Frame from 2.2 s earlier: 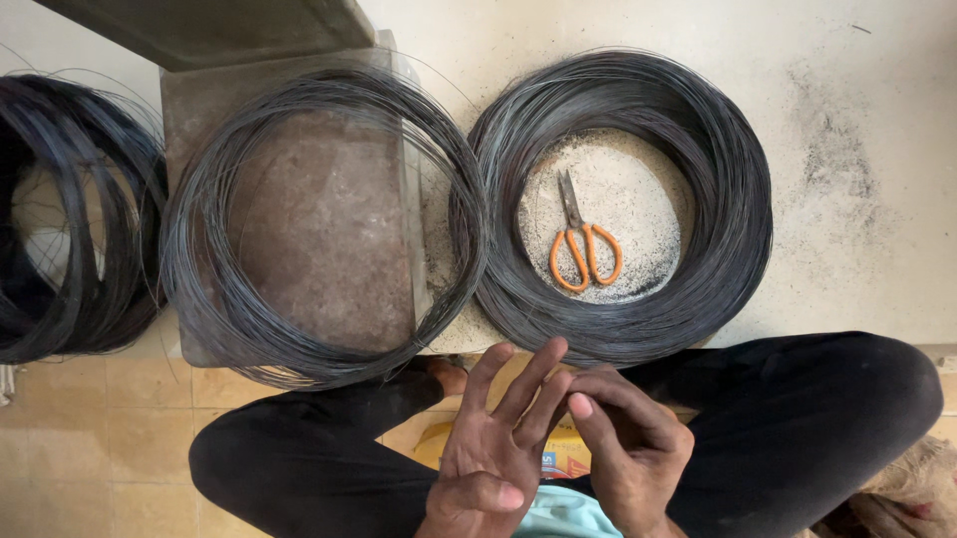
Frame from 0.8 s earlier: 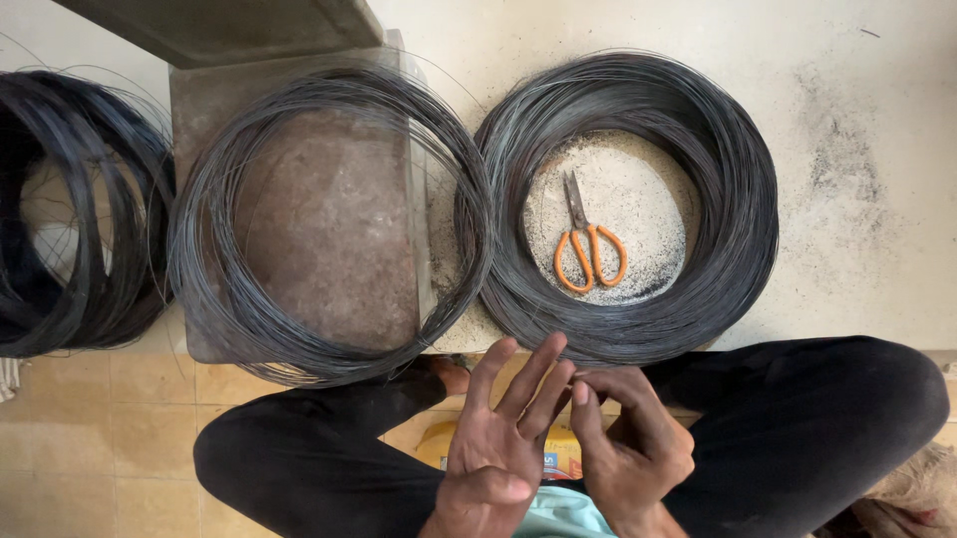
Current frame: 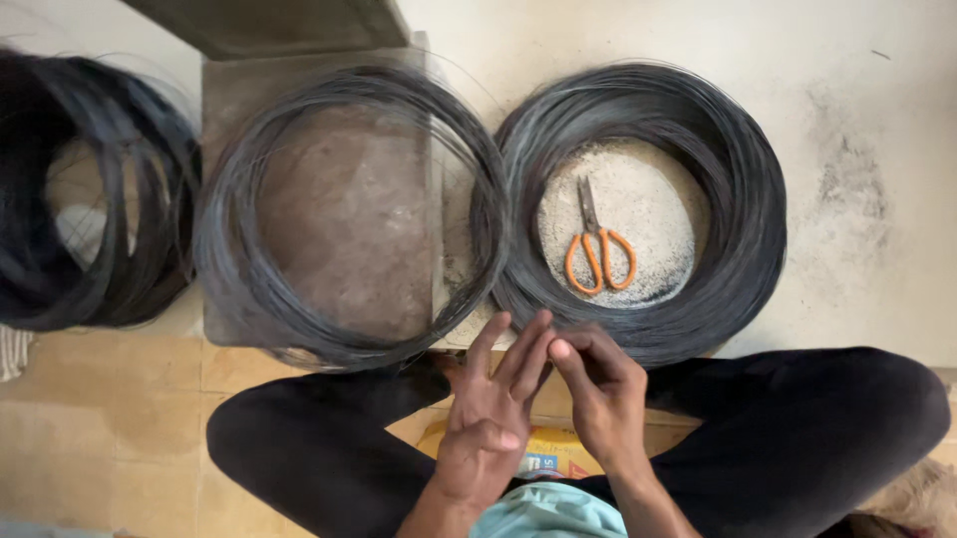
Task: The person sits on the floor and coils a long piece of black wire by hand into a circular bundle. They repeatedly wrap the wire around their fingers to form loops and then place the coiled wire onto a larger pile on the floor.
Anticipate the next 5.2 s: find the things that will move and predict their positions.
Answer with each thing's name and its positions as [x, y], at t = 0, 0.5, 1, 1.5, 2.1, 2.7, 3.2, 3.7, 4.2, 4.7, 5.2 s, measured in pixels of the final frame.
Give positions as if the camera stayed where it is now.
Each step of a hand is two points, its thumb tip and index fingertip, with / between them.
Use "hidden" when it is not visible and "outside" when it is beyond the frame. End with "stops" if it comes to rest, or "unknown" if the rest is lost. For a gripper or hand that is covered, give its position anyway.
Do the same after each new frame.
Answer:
left hand: [516, 444]/[506, 318] [502, 463]/[475, 342] [487, 473]/[464, 349] [508, 445]/[466, 346] [492, 429]/[454, 343] [441, 364]/[429, 303] [447, 339]/[440, 308] [456, 328]/[436, 322] [439, 317]/[420, 306] [456, 336]/[434, 309] [449, 317]/[425, 293]
right hand: [555, 343]/[547, 355] [531, 356]/[527, 366] [527, 358]/[517, 374] [518, 338]/[512, 351] [505, 332]/[482, 323] [502, 352]/[504, 367] [497, 338]/[490, 350] [420, 304]/[428, 301] [482, 341]/[485, 339] [469, 339]/[463, 299] [459, 316]/[456, 290]

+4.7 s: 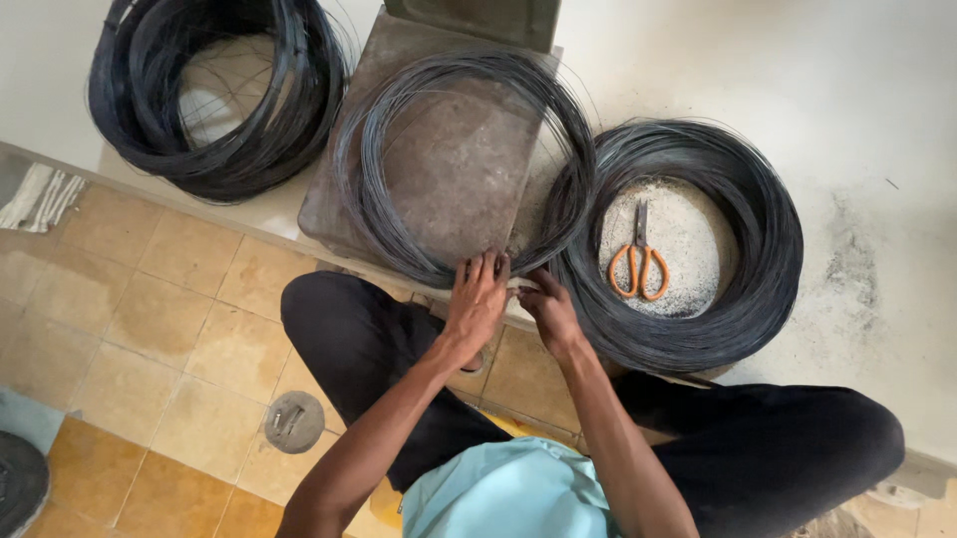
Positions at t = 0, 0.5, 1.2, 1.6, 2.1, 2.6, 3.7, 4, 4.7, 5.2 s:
left hand: [515, 288]/[504, 260] [517, 268]/[503, 242] [514, 299]/[512, 273] [500, 293]/[499, 266] [494, 290]/[496, 272] [491, 285]/[497, 268] [486, 302]/[496, 267] [491, 290]/[495, 272] [505, 285]/[503, 265] [530, 257]/[525, 239]
right hand: [519, 299]/[520, 267] [516, 278]/[519, 257] [530, 294]/[526, 287] [519, 280]/[518, 270] [512, 259]/[510, 255] [529, 282]/[522, 253] [521, 293]/[516, 258] [520, 282]/[522, 266] [548, 264]/[566, 271] [552, 237]/[553, 251]

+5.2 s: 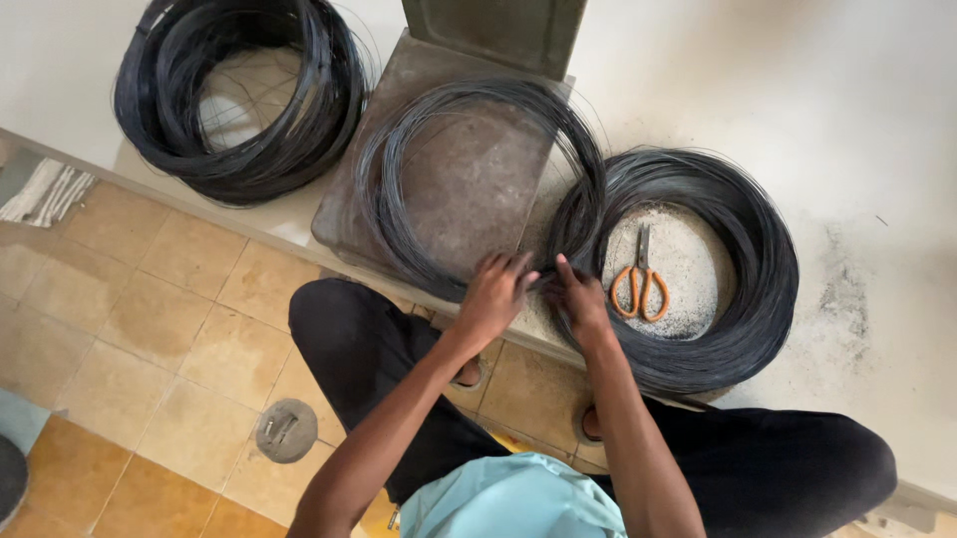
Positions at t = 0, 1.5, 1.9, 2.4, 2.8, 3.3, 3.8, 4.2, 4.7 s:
thin coil of black wire: [481, 190] [490, 191] [466, 175] [469, 181] [461, 215] [424, 185] [420, 172] [416, 178] [410, 185]
left hand: [538, 273]/[533, 255] [403, 278]/[418, 263] [591, 242]/[548, 277] [539, 269]/[537, 258] [498, 327]/[509, 304] [429, 307]/[436, 291] [426, 308]/[435, 290] [430, 307]/[444, 284] [441, 302]/[451, 266]
right hand: [559, 255]/[558, 269] [523, 277]/[530, 271] [486, 284]/[488, 276] [608, 269]/[577, 267] [542, 254]/[550, 249] [644, 216]/[621, 245] [610, 131]/[599, 137] [689, 120]/[688, 96] [666, 381]/[650, 356]

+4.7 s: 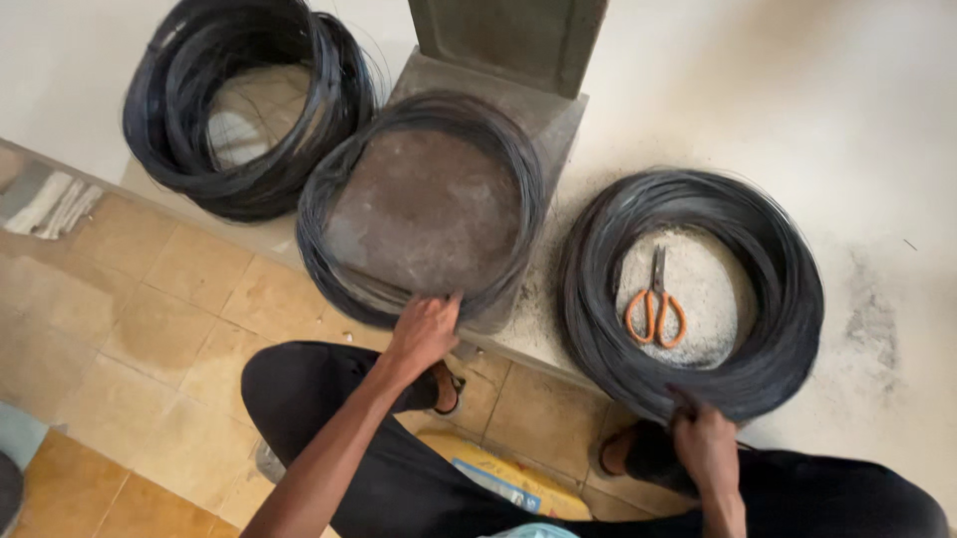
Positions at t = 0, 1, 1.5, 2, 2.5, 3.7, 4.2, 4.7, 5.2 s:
thin coil of black wire: [420, 211] [412, 213] [403, 211] [411, 206] [416, 206] [404, 222] [407, 223] stops
left hand: [449, 326]/[459, 288] [555, 338]/[554, 309] [485, 234]/[489, 249] [522, 300]/[492, 253] [511, 293]/[496, 272] [501, 295]/[499, 293] [482, 304]/[476, 285] [483, 301]/[473, 287] [483, 304]/[480, 290]
right hand: [685, 414]/[667, 386] [523, 347]/[514, 364] [510, 282]/[506, 269] [586, 269]/[577, 263] [545, 318]/[540, 314] [491, 293]/[476, 275] [484, 323]/[473, 311] [501, 282]/[497, 267] [520, 278]/[514, 264]

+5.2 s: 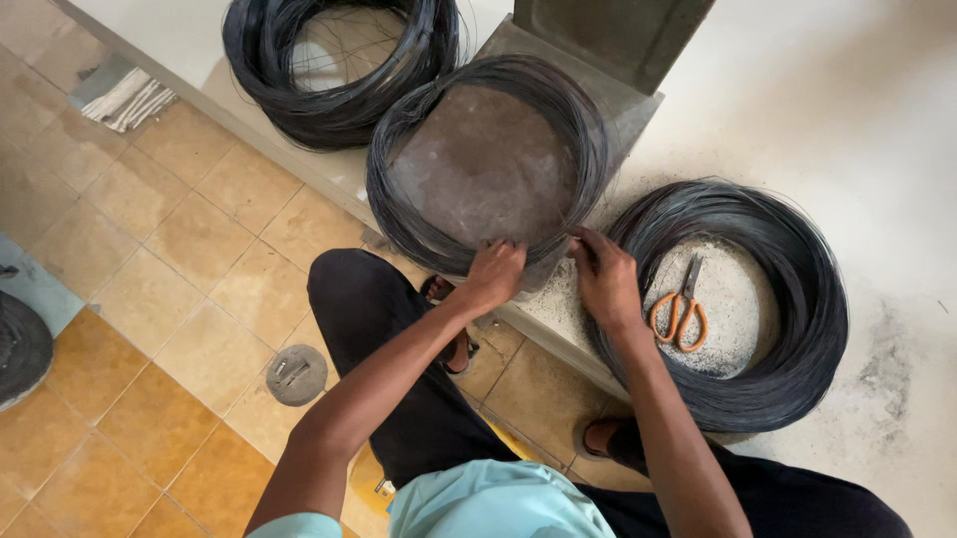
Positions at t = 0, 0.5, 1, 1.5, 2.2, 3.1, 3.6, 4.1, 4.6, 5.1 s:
left hand: [522, 266]/[521, 254] [516, 277]/[509, 274] [514, 274]/[516, 249] [519, 269]/[524, 233] [526, 249]/[537, 220] [526, 283]/[555, 242] [532, 276]/[549, 258] [536, 276]/[543, 260] [536, 270]/[552, 242] [526, 277]/[547, 245]
right hand: [573, 240]/[570, 226] [575, 245]/[569, 235] [545, 261]/[538, 244] [551, 248]/[537, 238] [532, 259]/[527, 250] [579, 309]/[575, 304] [591, 283]/[588, 265] [536, 214]/[539, 220] [545, 273]/[559, 236] [551, 265]/[546, 267]

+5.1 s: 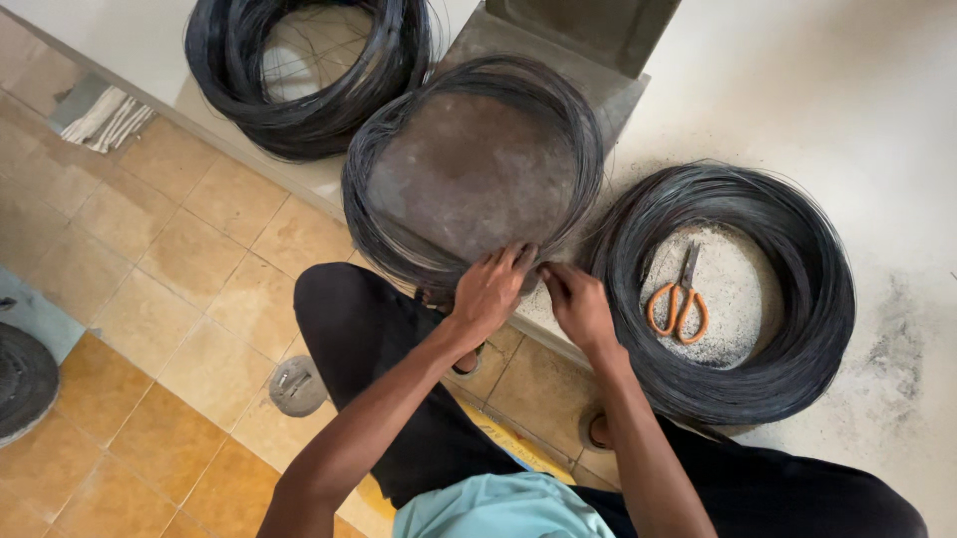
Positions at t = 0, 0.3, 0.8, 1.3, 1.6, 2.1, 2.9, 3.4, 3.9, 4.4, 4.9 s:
left hand: [514, 283]/[534, 249] [520, 286]/[537, 262] [525, 288]/[533, 275] [520, 286]/[540, 261] [519, 279]/[537, 248] [528, 285]/[543, 264] [528, 286]/[542, 267] [522, 287]/[539, 264] [525, 289]/[541, 278] [523, 291]/[539, 269] [517, 283]/[537, 259]
right hand: [539, 270]/[535, 272] [555, 279]/[560, 289] [514, 245]/[513, 242] [530, 276]/[535, 262] [526, 271]/[527, 252] [567, 281]/[569, 287] [546, 288]/[548, 259] [550, 294]/[556, 293] [542, 243]/[555, 239] [555, 289]/[555, 264] [534, 275]/[530, 266]

